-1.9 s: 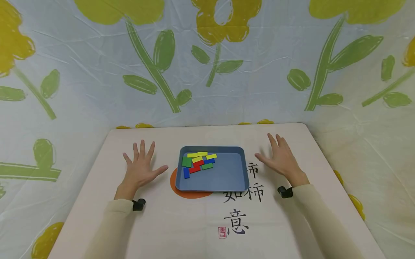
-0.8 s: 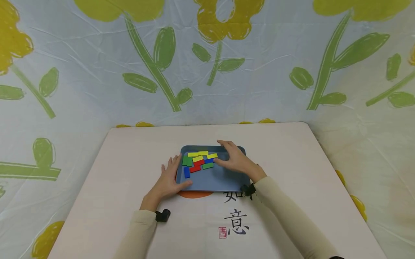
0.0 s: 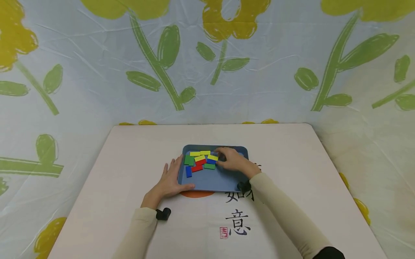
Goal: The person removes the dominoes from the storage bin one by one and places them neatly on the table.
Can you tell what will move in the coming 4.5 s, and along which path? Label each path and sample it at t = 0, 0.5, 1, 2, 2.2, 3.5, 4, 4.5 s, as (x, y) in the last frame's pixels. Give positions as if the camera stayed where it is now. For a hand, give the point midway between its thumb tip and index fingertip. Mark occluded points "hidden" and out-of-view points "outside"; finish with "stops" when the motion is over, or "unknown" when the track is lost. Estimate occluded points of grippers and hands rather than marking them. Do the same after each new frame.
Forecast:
yellow domino: (213, 158) (210, 160) (210, 161) (211, 162) (211, 162) (217, 158) (224, 150) (239, 143)
right hand: (215, 158) (212, 161) (210, 162) (212, 164) (212, 164) (218, 160) (225, 152) (239, 146)

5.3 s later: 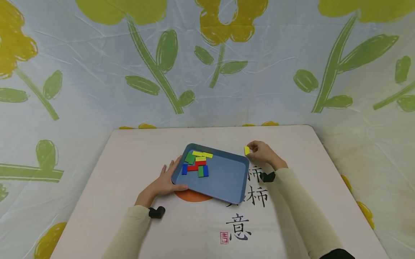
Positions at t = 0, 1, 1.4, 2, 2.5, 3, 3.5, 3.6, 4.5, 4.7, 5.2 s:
blue domino: (206, 171) (206, 171) (206, 171) (206, 171) (206, 171) (206, 171) (206, 171) (206, 171) (211, 164) (215, 158) (230, 148)
right hand: (248, 152) (246, 143) (230, 140) (210, 159) (206, 168) (206, 172) (207, 173) (207, 173) (213, 165) (217, 160) (232, 149)

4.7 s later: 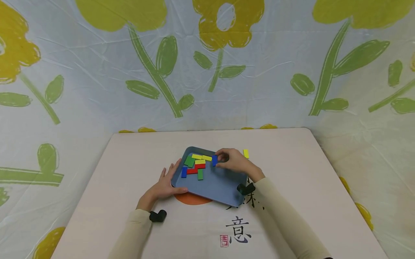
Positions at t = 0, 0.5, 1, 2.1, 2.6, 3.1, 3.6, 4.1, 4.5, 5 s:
blue domino: (215, 160) (229, 150) (242, 151) (251, 153) stops
right hand: (216, 162) (231, 152) (244, 152) (253, 154) (253, 154) (253, 149) (234, 145) (209, 163) (203, 173) (201, 176)

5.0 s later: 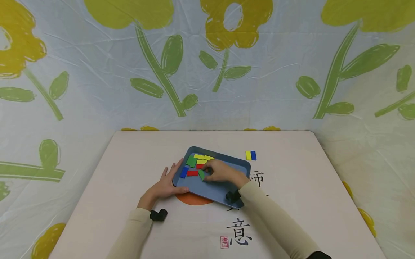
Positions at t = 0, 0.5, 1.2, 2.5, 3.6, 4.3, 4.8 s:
green domino: (202, 175) (203, 175) (206, 172) (243, 149) (259, 155) stops
right hand: (203, 176) (202, 177) (206, 174) (243, 151) (261, 157) stops

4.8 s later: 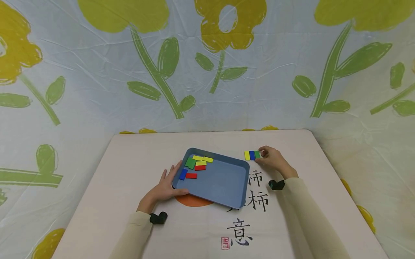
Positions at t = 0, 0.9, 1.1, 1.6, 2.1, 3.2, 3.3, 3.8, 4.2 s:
red domino: (191, 176) (191, 176) (191, 176) (191, 176) (190, 177) (191, 178) (191, 178) (196, 173) (208, 160)
right hand: (258, 156) (230, 150) (219, 154) (196, 171) (191, 178) (190, 180) (190, 181) (196, 174) (208, 163)

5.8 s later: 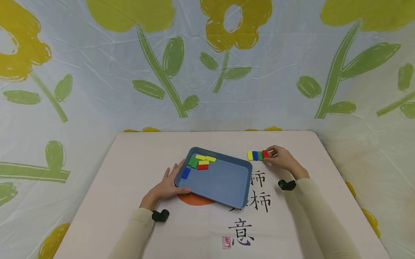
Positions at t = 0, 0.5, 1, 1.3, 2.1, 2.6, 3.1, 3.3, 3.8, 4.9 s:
red domino: (202, 167) (202, 167) (202, 167) (202, 167) (202, 167) (202, 167) (202, 167) (202, 167) (201, 167) (203, 177)
right hand: (267, 156) (267, 157) (268, 156) (265, 153) (231, 156) (220, 162) (212, 169) (210, 169) (205, 171) (201, 177)

